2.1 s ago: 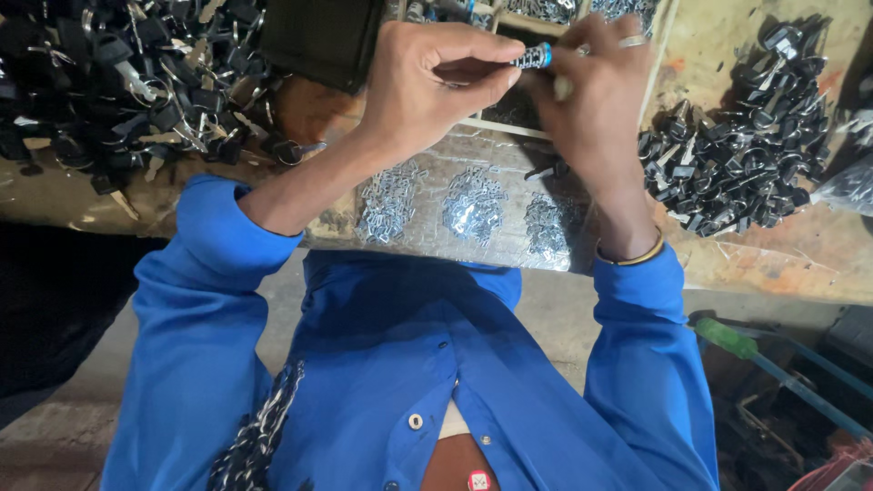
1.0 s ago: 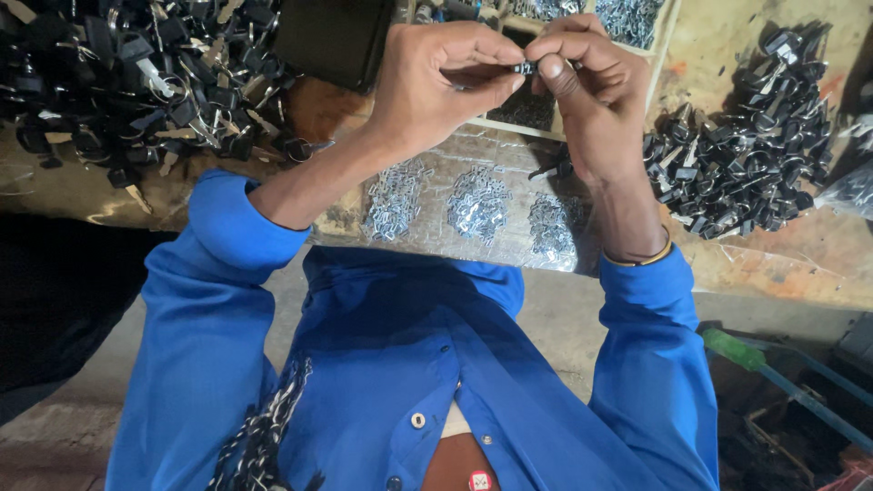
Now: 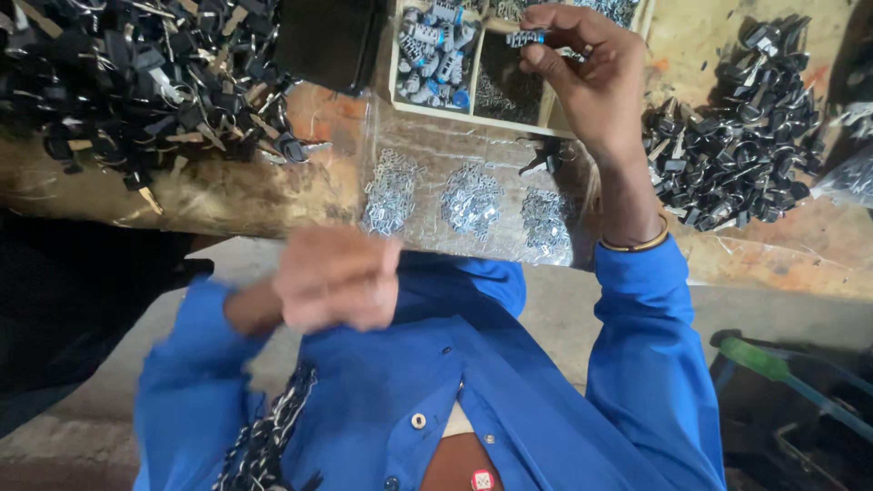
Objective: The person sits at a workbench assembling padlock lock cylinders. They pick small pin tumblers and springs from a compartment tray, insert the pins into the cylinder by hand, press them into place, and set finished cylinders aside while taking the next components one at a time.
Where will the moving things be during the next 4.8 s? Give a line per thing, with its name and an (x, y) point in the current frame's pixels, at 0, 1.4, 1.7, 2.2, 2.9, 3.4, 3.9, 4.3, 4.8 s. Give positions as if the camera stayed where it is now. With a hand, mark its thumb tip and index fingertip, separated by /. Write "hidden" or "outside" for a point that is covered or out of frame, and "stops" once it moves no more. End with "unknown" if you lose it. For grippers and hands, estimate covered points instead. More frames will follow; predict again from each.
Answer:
silver lock cylinder with blue ring: (525, 38) (333, 39) (405, 38) (556, 204) (667, 233) (692, 243) (671, 250) (648, 248) (628, 257)
left hand: (383, 300)/(374, 291) (250, 271)/(261, 267) (194, 219)/(186, 216) (551, 219)/(567, 197) (654, 238)/(661, 224) (679, 250)/(689, 234) (663, 258)/(665, 245) (637, 257)/(636, 248) (612, 264)/(612, 256)
right hand: (516, 49)/(519, 13) (332, 42)/(324, 7) (407, 49)/(407, 5) (557, 205)/(576, 155) (677, 215)/(688, 206) (702, 229)/(710, 223) (681, 242)/(678, 240) (676, 234)/(681, 230) (646, 257)/(644, 249)

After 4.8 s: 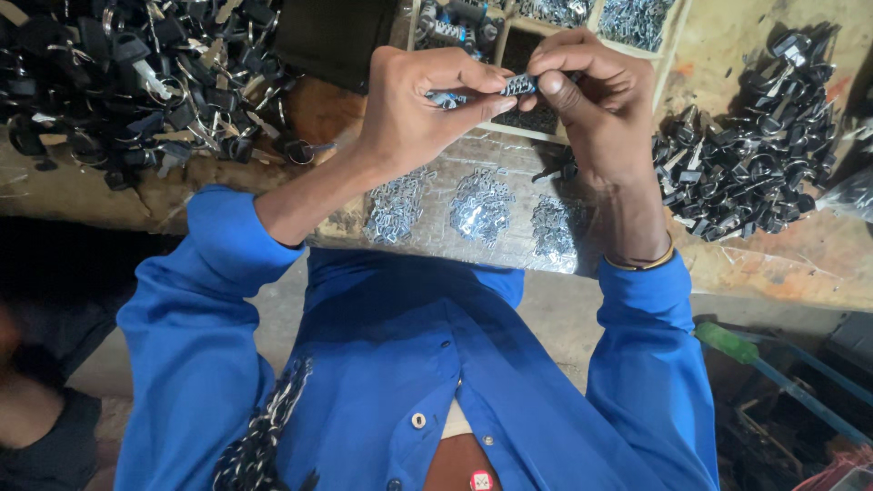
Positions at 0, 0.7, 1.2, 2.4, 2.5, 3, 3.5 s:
silver lock cylinder with blue ring: (520, 85) (462, 126) (451, 115) (439, 88) (444, 91) (476, 102) (475, 29)
left hand: (500, 98)/(498, 82) (457, 140)/(445, 127) (442, 129)/(433, 111) (428, 106)/(417, 90) (433, 111)/(425, 96) (460, 118)/(453, 102) (461, 51)/(456, 29)
right hand: (545, 82)/(540, 67) (479, 123)/(474, 113) (466, 107)/(459, 101) (473, 67)/(482, 55) (481, 72)/(474, 48) (495, 51)/(503, 51) (501, 30)/(507, 21)

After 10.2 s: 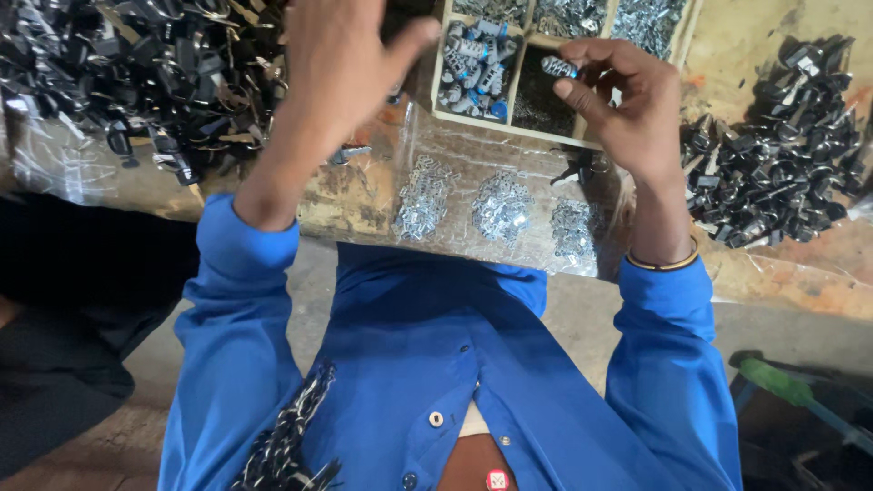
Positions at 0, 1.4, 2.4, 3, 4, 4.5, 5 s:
silver lock cylinder with blue ring: (559, 67) (438, 251) (469, 249) (465, 253) (445, 242) (457, 237) (442, 242)
right hand: (558, 90)/(568, 57) (470, 245)/(477, 220) (489, 254)/(491, 241) (495, 258)/(499, 244) (497, 271)/(494, 261) (467, 249)/(480, 235) (466, 250)/(476, 230)

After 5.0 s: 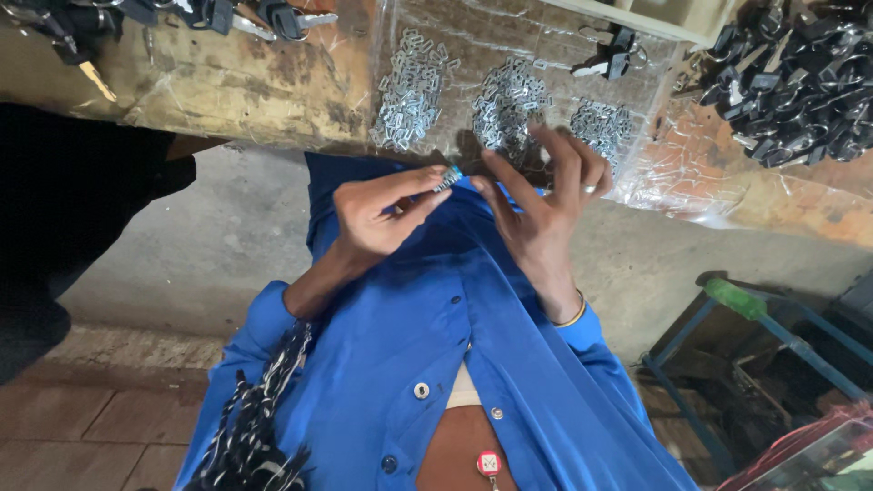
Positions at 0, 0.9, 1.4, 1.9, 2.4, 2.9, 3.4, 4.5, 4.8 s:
silver lock cylinder with blue ring: (447, 179) (447, 164) (456, 160) (458, 155) (422, 142) (447, 147) (417, 148) (440, 145) (409, 142)
left hand: (440, 194)/(436, 174) (441, 182)/(434, 160) (444, 176)/(442, 153) (444, 171)/(444, 153) (419, 161)/(408, 142) (440, 164)/(433, 144) (414, 165)/(404, 147) (429, 161)/(424, 146) (407, 158)/(392, 143)
right hand: (476, 188)/(491, 165) (495, 180)/(496, 180) (465, 176)/(496, 155) (460, 168)/(476, 153) (458, 165)/(465, 150) (456, 162)/(463, 146) (443, 158)/(465, 112) (451, 160)/(463, 148) (444, 158)/(451, 129)

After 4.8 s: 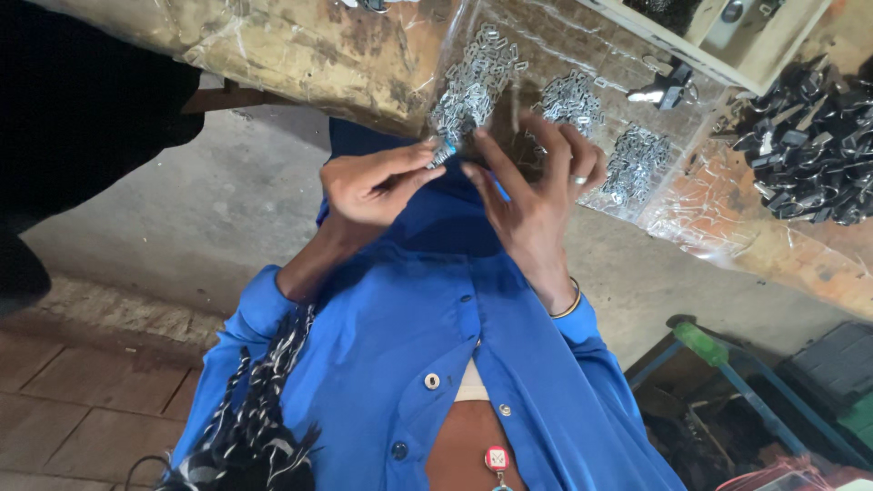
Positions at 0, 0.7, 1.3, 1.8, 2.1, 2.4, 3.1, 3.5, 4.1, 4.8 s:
silver lock cylinder with blue ring: (442, 153) (469, 159) (484, 168) (480, 193) (480, 193) (481, 179) (495, 175) (496, 188) (499, 194) (490, 187)
left hand: (436, 167)/(426, 151) (460, 175)/(455, 156) (460, 186)/(465, 169) (471, 208)/(473, 185) (466, 200)/(472, 184) (465, 187)/(473, 168) (476, 173)/(486, 157) (478, 192)/(483, 175) (481, 197)/(483, 181) (478, 192)/(474, 174)
right hand: (471, 174)/(484, 149) (478, 179)/(483, 163) (482, 187)/(505, 179) (485, 206)/(494, 176) (480, 211)/(493, 186) (483, 195)/(493, 169) (490, 186)/(505, 165) (488, 197)/(500, 175) (497, 200)/(508, 180) (502, 200)/(510, 175)

